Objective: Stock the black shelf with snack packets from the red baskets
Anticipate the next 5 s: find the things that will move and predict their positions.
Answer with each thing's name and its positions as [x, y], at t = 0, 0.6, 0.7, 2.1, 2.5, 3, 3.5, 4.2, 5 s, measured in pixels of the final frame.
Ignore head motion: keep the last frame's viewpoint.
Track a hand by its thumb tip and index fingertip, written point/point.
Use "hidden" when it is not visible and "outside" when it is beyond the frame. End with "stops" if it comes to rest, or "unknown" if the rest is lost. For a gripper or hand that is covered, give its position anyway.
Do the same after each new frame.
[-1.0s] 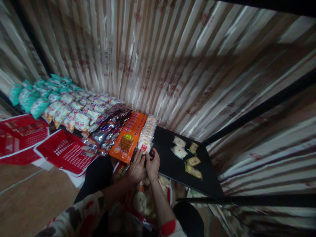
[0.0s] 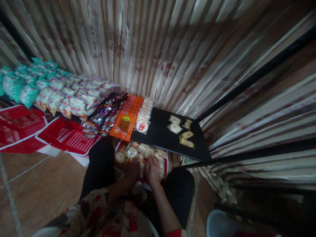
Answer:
round white rice cracker packet with red label: hidden hidden hidden [160, 159] [163, 153] [166, 148] [162, 157] [161, 151] [166, 138]
right hand: [148, 163]/[146, 158] [151, 176]/[150, 165] [152, 176]/[153, 165] [169, 159]/[167, 160] [170, 164]/[168, 162] [173, 149]/[173, 144] [166, 150]/[164, 141] [165, 154]/[162, 151] [169, 142]/[169, 140]

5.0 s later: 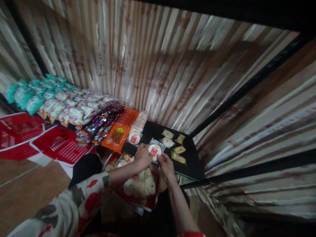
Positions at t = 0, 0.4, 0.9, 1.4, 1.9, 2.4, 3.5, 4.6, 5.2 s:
round white rice cracker packet with red label: [155, 151] [158, 134] [153, 123] [152, 121] stops
round white rice cracker packet with red label: [168, 134] [168, 134] [168, 134] [168, 134] [168, 134] [167, 133] [167, 133] [157, 133] [154, 126]
left hand: [149, 154]/[151, 148] [159, 137]/[157, 135] [155, 127]/[155, 128] [153, 125]/[154, 125] [153, 125]/[154, 124] [164, 137]/[166, 133] [158, 134]/[159, 134] [154, 137]/[153, 135] [153, 132]/[151, 127]
right hand: [157, 155]/[158, 154] [160, 136]/[162, 136] [156, 126]/[157, 124] [155, 124]/[156, 123] [156, 122]/[157, 121] [168, 132]/[167, 132] [172, 132]/[171, 131] [160, 133]/[162, 133] [156, 128]/[156, 127]

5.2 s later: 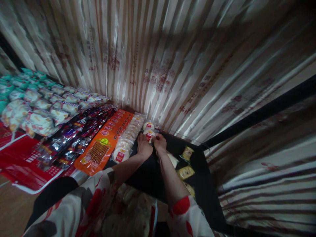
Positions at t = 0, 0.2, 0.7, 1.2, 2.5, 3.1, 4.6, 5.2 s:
round white rice cracker packet with red label: [149, 136] [148, 132] [149, 130] [149, 129] [147, 129] [147, 129] [147, 129] hidden
round white rice cracker packet with red label: [173, 160] [173, 160] [173, 160] [173, 160] [146, 191] [145, 193] [149, 143] [148, 134]
left hand: [148, 145]/[146, 136] [149, 143]/[148, 134] [150, 140]/[149, 132] [150, 140]/[150, 133] [143, 197]/[149, 185] [143, 186]/[144, 187] [146, 150]/[146, 142] [145, 144]/[147, 137]
right hand: [153, 137]/[153, 135] [152, 133]/[152, 132] [153, 130]/[153, 130] [156, 133]/[157, 130] [152, 183]/[145, 176] [145, 193]/[143, 182] [152, 145]/[151, 143] [151, 135]/[151, 135]

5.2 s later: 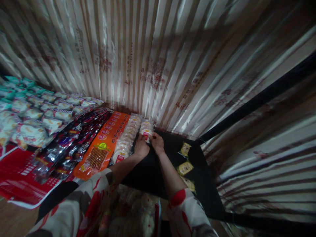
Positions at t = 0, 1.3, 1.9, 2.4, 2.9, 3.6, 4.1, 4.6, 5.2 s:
round white rice cracker packet with red label: hidden hidden hidden hidden [141, 217] [142, 216] [146, 203] [146, 177] [145, 150]
left hand: [144, 144]/[145, 137] [154, 163]/[157, 160] [152, 223]/[157, 216] [141, 214]/[148, 210] [133, 216]/[142, 205] [139, 202]/[143, 188] [141, 192]/[144, 189] [140, 172]/[142, 167] [145, 158]/[142, 146]
right hand: [149, 135]/[149, 134] [159, 158]/[156, 153] [159, 210]/[156, 201] [151, 207]/[147, 199] [148, 221]/[145, 209] [152, 227]/[150, 214] [156, 209]/[154, 201] [152, 181]/[152, 175] [150, 151]/[150, 148]

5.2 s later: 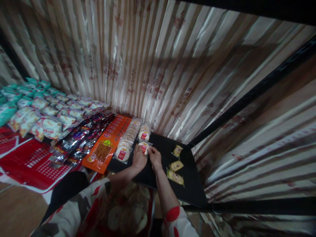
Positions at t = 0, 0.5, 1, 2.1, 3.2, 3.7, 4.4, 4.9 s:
round white rice cracker packet with red label: [144, 148] [143, 140] stops
left hand: [143, 154]/[142, 145] [143, 150]/[144, 141] [142, 149]/[144, 141] [146, 184]/[151, 182] [141, 195]/[147, 197] [135, 197]/[140, 198] [134, 197]/[137, 199] [132, 187]/[135, 187]
right hand: [148, 149]/[147, 147] [148, 141]/[147, 139] [148, 140]/[148, 139] [153, 180]/[149, 174] [147, 198]/[143, 193] [143, 200]/[140, 196] [137, 198]/[134, 190] [136, 200]/[134, 194]

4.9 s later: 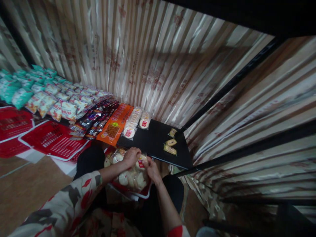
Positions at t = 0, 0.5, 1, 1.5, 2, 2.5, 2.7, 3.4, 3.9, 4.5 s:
round white rice cracker packet with red label: [142, 163] [144, 159] [147, 148] [148, 139] [146, 132] [145, 127] [145, 126] stops
left hand: [139, 154]/[141, 155] [140, 152]/[141, 149] [141, 145]/[143, 144] [143, 136]/[144, 134] [145, 136]/[143, 130] [145, 137]/[145, 128] stops
right hand: [143, 161]/[141, 159] [146, 157]/[145, 154] [149, 146]/[148, 145] [151, 139]/[151, 139] [150, 133]/[149, 134] [149, 128]/[148, 128] [149, 127]/[148, 127] [155, 119]/[153, 119] [154, 116]/[152, 117] [154, 119]/[152, 119]

